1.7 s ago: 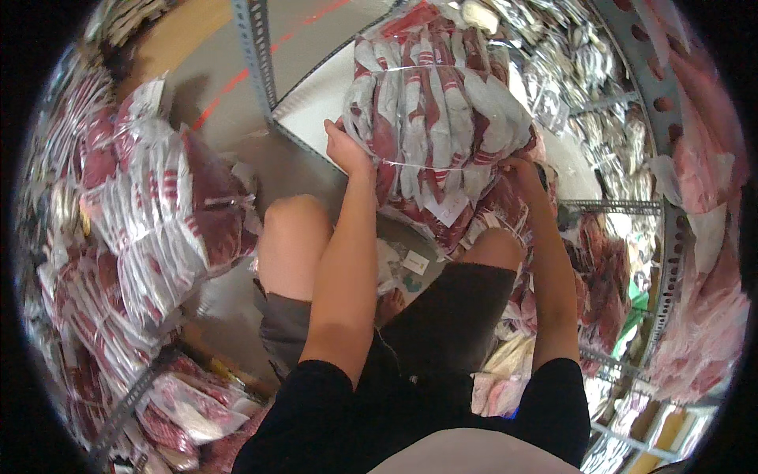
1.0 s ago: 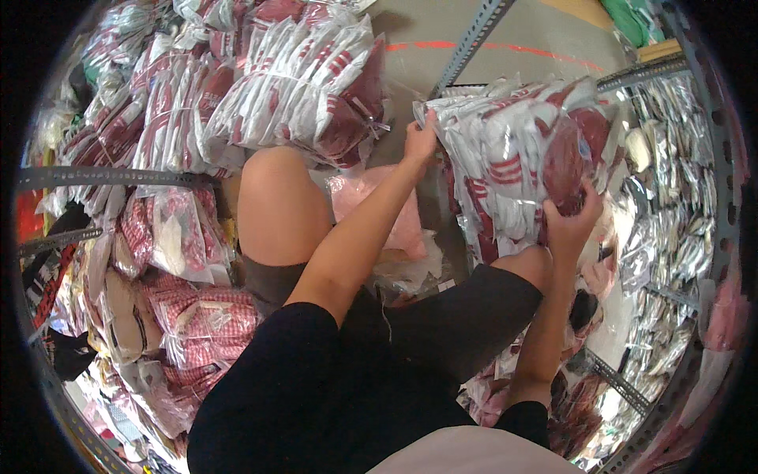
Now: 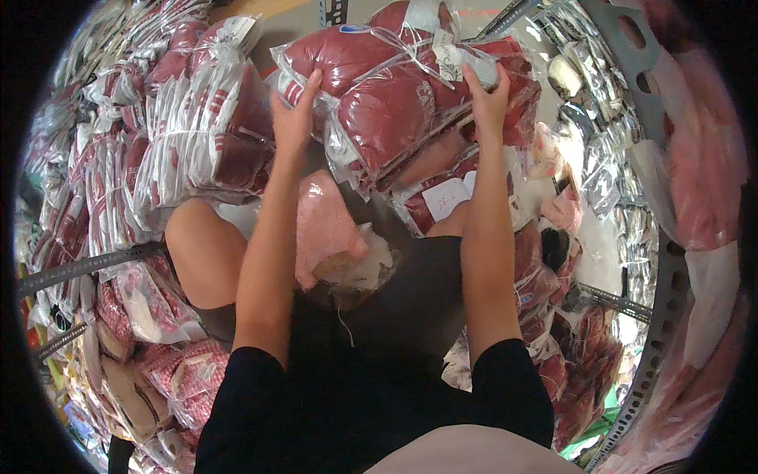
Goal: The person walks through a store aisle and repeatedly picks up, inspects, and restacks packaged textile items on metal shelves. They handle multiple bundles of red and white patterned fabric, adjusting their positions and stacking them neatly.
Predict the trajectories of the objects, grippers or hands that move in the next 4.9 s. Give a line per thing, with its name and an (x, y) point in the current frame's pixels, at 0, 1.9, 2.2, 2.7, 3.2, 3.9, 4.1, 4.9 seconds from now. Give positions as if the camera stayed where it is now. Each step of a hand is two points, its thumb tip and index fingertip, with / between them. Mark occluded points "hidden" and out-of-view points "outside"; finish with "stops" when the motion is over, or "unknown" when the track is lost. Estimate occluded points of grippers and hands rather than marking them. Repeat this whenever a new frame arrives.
tied bundle of maroon and grey packaged clothes: (385, 92) (356, 124) (353, 120) (352, 122) (354, 126) (347, 124) (365, 120) (392, 127)
left hand: (315, 81)/(273, 81) (376, 63)/(352, 25) (367, 58)/(354, 26) (382, 78)/(344, 28) (384, 87)/(354, 29) (334, 25)/(341, 21) (322, 8)/(328, 14) (371, 119)/(377, 29)
right hand: (464, 69)/(498, 67) (427, 115)/(461, 107) (425, 110)/(464, 95) (422, 116)/(458, 98) (425, 124)/(457, 101) (428, 106)/(467, 92) (454, 98)/(486, 92) (538, 159)/(538, 168)

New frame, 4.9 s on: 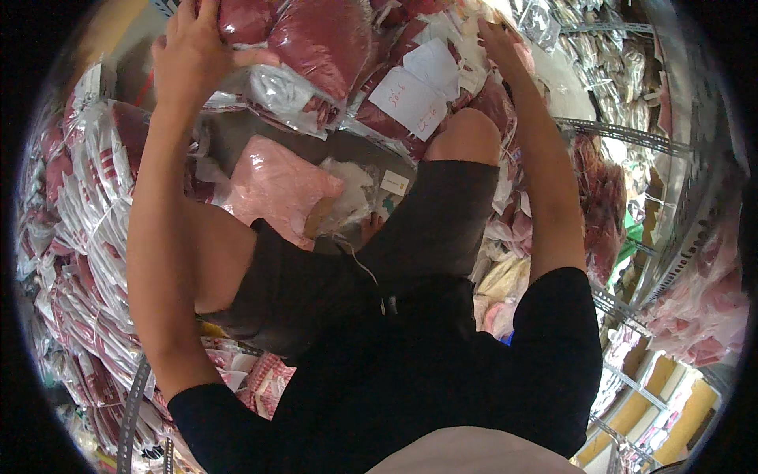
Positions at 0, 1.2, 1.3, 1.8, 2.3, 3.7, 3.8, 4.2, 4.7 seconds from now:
tied bundle of maroon and grey packaged clothes: (302, 53) (264, 29) (285, 20) (276, 28) stops
tied bundle of maroon and grey packaged clothes: (101, 190) (101, 190) (101, 190) (137, 215) (139, 191) (172, 291) (175, 289) (186, 286) (214, 278)
left hand: (275, 59)/outside (299, 96)/(266, 84) (270, 107)/(236, 101) (106, 223)/(77, 219) (80, 231)/(74, 224) (218, 312)/(164, 334) (223, 309)/(167, 331) (246, 309)/(188, 332) (316, 310)/(249, 324)
right hand: (474, 16)/(476, 24) outside outside outside (207, 152)/(214, 144) (185, 225)/(183, 181) (186, 222)/(185, 179) (201, 221)/(194, 179) (255, 202)/(240, 168)

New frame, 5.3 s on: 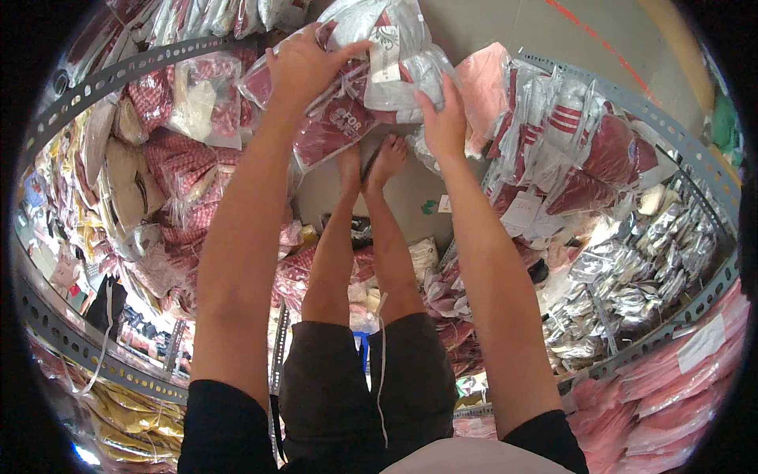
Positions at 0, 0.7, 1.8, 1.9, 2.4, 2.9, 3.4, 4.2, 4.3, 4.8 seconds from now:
tied bundle of maroon and grey packaged clothes: (355, 73) (405, 150) (414, 155) (417, 154) (425, 159) (383, 142) (364, 145) (386, 146) (386, 146) (387, 162)
left hand: (369, 56)/(318, 23) (441, 249)/(432, 205) (392, 127)/(362, 99) (399, 127)/(370, 89) (427, 193)/(415, 149) (384, 182)/(375, 152) (394, 184)/(386, 155) (348, 140)/(347, 143) (356, 157)/(342, 153) (358, 192)/(329, 175)
right hand: (420, 96)/(445, 77) (471, 149)/(501, 146) (480, 166)/(515, 172) (485, 185)/(504, 199) (471, 206)/(446, 191) (442, 184)/(434, 191) (391, 80)/(446, 56) (431, 119)/(476, 115) (436, 125)/(481, 123) (456, 165)/(498, 164)

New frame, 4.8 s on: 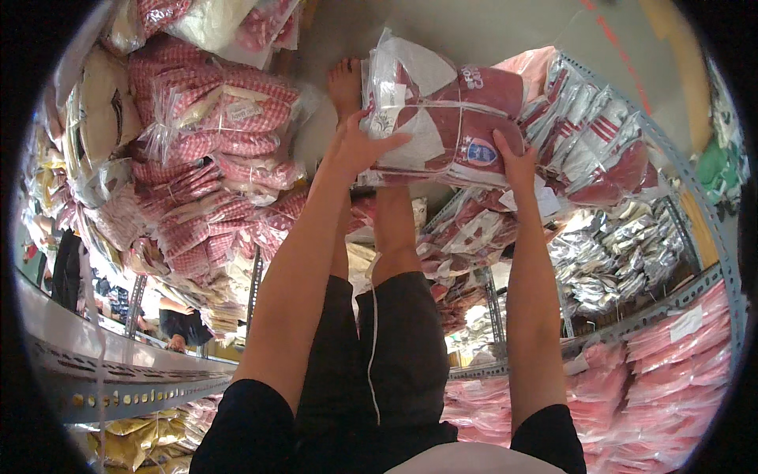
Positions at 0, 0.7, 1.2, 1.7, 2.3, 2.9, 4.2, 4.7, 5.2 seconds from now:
tied bundle of maroon and grey packaged clothes: (441, 116) (494, 39) (498, 21) stops
left hand: (407, 140)/(361, 116) (421, 57)/(378, 17) (393, 95)/(369, 76) (344, 172)/(328, 168) (317, 179)/(309, 173) (303, 192)/(294, 186) (185, 170)/(184, 151) (258, 176)/(261, 160) outside
right hand: (496, 136)/(523, 143) (506, 98)/(520, 104) (448, 152)/(462, 144) (446, 211)/(441, 205) (466, 235)/(457, 232) (479, 238)/(470, 234) (575, 239)/(566, 221) (652, 251)/(642, 225) (719, 191)/(704, 169)

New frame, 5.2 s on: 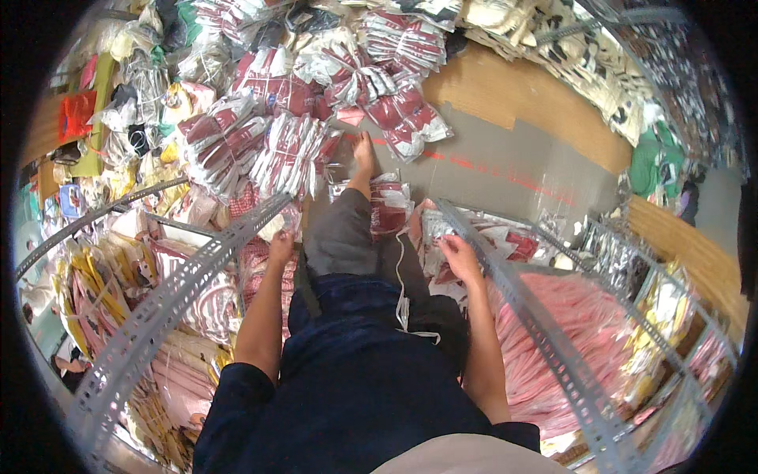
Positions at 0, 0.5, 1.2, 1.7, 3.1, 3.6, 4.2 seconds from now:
tied bundle of maroon and grey packaged clothes: (406, 121) (406, 121) (406, 121) (406, 121) (406, 121) (413, 122) (412, 143)
left hand: (300, 230)/(288, 229) (307, 135)/(309, 143) (302, 195)/(309, 200) (414, 228)/(419, 237) (462, 149)/(463, 152) (426, 128)/(428, 137) (424, 158)/(419, 174)
right hand: (444, 245)/(448, 239) (497, 225)/(495, 226) (510, 88)/(513, 95) (479, 33)/(483, 38) (430, 84)/(432, 74) (420, 99)/(416, 80) (421, 113)/(422, 109)

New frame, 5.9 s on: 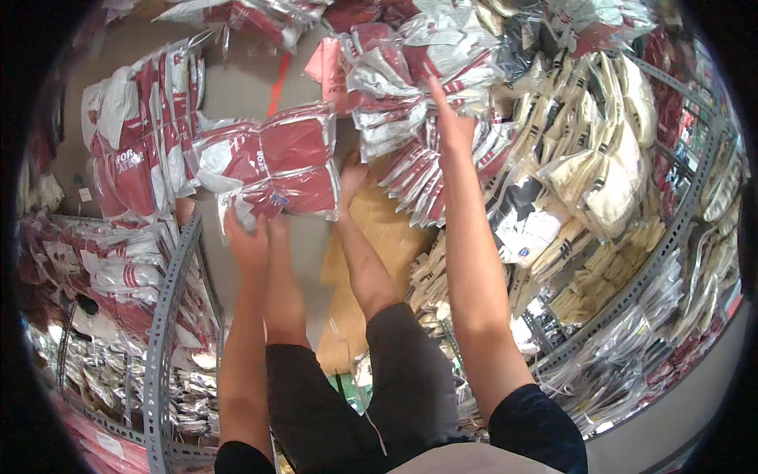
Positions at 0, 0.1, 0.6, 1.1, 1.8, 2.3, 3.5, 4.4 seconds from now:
tied bundle of maroon and grey packaged clothes: (420, 73) (426, 72) (416, 85) (405, 129) (294, 163) (306, 165) (277, 172) (283, 169)
left hand: (260, 214)/(228, 204) (267, 213)/(235, 203) (336, 210)/(305, 193) (371, 152)/(347, 141) (287, 246)/(285, 241) (277, 243)/(275, 236) (308, 165)/(307, 120) (246, 176)/(203, 203)
right hand: (419, 93)/(432, 99) (439, 72)/(444, 88) (419, 106)/(447, 113) (422, 161)/(444, 156) (345, 235)/(348, 240) (368, 150)/(378, 143) (327, 181)/(352, 142) (323, 149)/(358, 131)

